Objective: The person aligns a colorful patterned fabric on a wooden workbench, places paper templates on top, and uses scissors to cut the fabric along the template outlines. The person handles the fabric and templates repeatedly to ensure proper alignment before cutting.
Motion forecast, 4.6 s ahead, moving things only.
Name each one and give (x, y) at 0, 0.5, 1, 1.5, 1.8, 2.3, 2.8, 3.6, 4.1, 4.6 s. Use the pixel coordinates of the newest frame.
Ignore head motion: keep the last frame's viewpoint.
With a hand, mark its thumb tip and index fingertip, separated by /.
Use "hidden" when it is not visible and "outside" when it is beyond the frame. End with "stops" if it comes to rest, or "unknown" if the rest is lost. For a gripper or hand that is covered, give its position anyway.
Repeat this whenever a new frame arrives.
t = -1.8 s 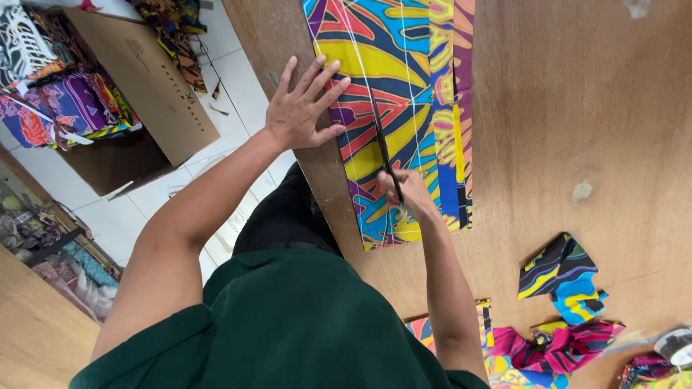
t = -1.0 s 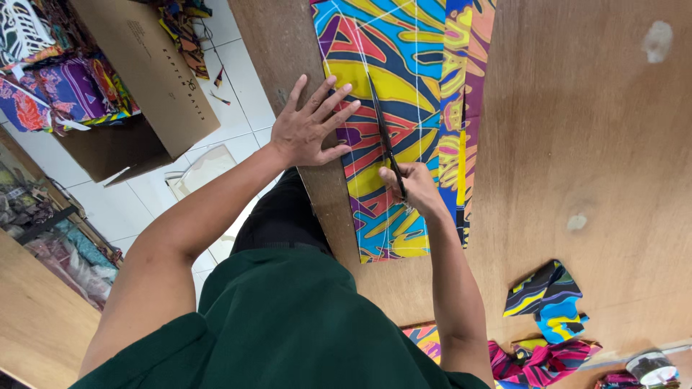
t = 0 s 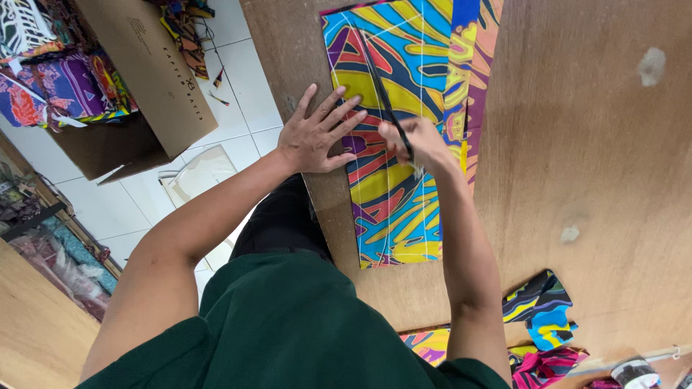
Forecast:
black tailor's scissors: (389, 110) (390, 101) (432, 179) (464, 198) (449, 224) (448, 247) stops
large colorful patterned fabric panel: (409, 132) (409, 132) (411, 104) (467, 121) (449, 164) stops
narrow curved patterned fabric strip: hidden hidden hidden (418, 175) (418, 175) (398, 178) (445, 213) (442, 158) (378, 119) (357, 108)
left hand: (354, 162)/(364, 115) (354, 162)/(366, 116) (397, 95)/(409, 51) (415, 70)/(433, 42) (295, 87)/(296, 70) (328, 67)/(328, 26) (398, 99)/(403, 78) (374, 226)/(374, 218) (390, 224)/(390, 229) (376, 243)/(374, 245)
right hand: (379, 125)/(391, 145) (375, 120)/(390, 135) (421, 195)/(440, 211) (458, 220)/(465, 237) (439, 246)/(450, 266) (420, 248)/(429, 250) (430, 255)/(436, 258) unknown

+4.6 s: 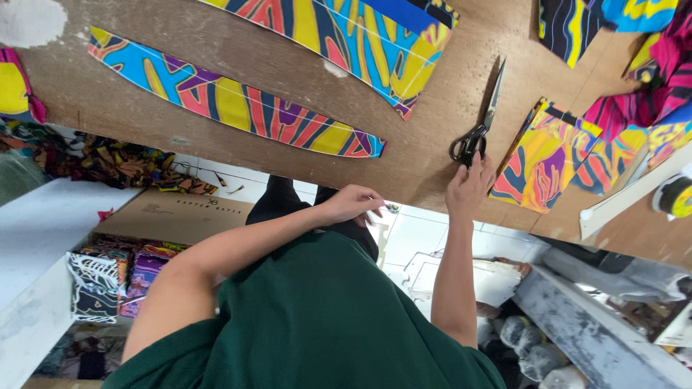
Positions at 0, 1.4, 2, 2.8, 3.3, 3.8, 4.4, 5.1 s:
black tailor's scissors: (482, 124) (364, 202) (365, 198) (378, 195) (386, 194) (391, 192) (399, 186) (393, 178)
left hand: (378, 198)/(384, 201) (349, 156)/(363, 132) (347, 154)/(359, 129) (344, 157)/(356, 133) (344, 161)/(350, 130) (341, 162)/(349, 132) (324, 158)/(319, 123) (316, 164)/(307, 130)
right hand: (462, 168)/(479, 154) (356, 216)/(354, 227) (354, 213)/(357, 225) (372, 218)/(381, 230) (382, 216)/(394, 224) (391, 215)/(404, 221) (406, 210)/(417, 213) (400, 201)/(417, 200)

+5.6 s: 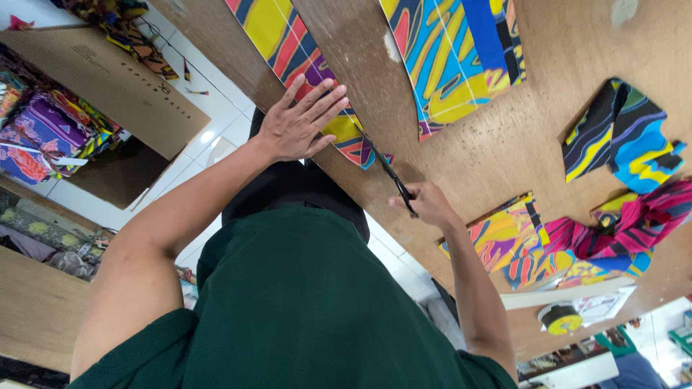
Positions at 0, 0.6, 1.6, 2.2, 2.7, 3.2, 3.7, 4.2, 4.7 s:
black tailor's scissors: (390, 172) (379, 164) (352, 132) (351, 130) (342, 119) (339, 110) (327, 92) (322, 84) (320, 72)
left hand: (334, 134)/(343, 94) (316, 108)/(312, 58) (314, 110)/(300, 52) (310, 107)/(291, 46) (284, 55)/outside (290, 60)/outside (290, 64)/outside outside outside
right hand: (388, 201)/(403, 208) (376, 194)/(393, 202) (345, 164)/(361, 173) (348, 161)/(362, 171) (337, 147)/(354, 161) (330, 136)/(348, 150) (318, 120)/(333, 135) (311, 109)/(325, 126) (305, 93)/(320, 113)

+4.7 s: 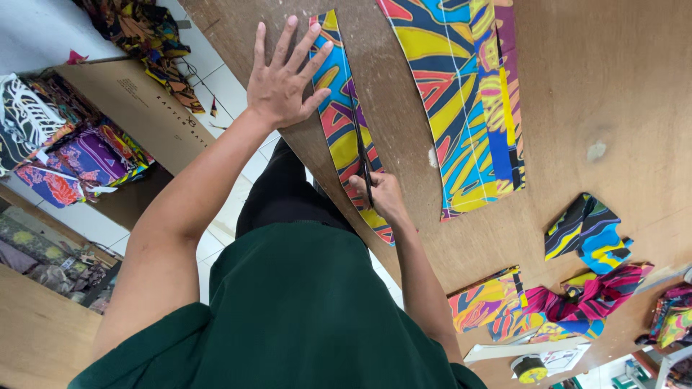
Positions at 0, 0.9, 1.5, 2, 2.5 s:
black tailor's scissors: (363, 158) (355, 131) (354, 121) (367, 106) (368, 99)
right hand: (350, 176)/(358, 190) (340, 150)/(350, 167) (344, 147)/(352, 163) (360, 129)/(373, 146) (361, 125)/(378, 140)

